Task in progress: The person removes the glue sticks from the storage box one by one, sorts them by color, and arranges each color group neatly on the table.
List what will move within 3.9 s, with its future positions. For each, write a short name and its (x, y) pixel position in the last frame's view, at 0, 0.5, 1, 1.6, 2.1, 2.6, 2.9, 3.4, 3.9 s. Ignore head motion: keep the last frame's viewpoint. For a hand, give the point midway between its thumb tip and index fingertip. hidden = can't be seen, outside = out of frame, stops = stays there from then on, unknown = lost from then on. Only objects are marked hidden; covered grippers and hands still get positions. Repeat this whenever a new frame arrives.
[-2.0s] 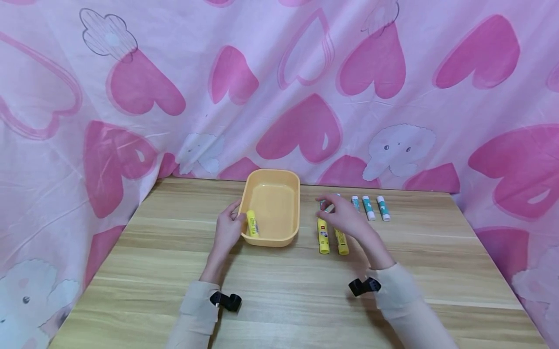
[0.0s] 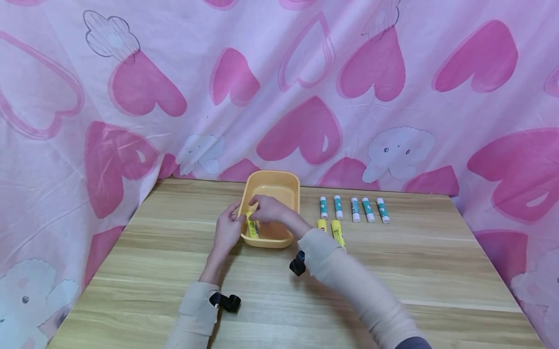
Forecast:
yellow glue stick: (252, 226) (252, 224) (254, 224) (268, 212) (289, 205) (309, 205) (323, 208) (343, 218) (356, 233)
right hand: (249, 213) (248, 223) (251, 221) (266, 205) (288, 198) (309, 198) (325, 201) (346, 211) (358, 225)

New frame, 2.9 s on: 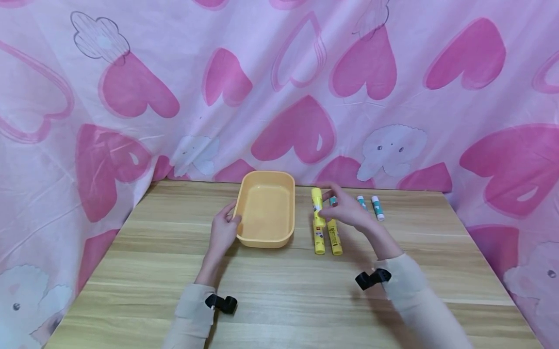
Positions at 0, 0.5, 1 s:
yellow glue stick: (318, 207) (338, 216) (351, 231)
right hand: (319, 200) (340, 209) (353, 223)

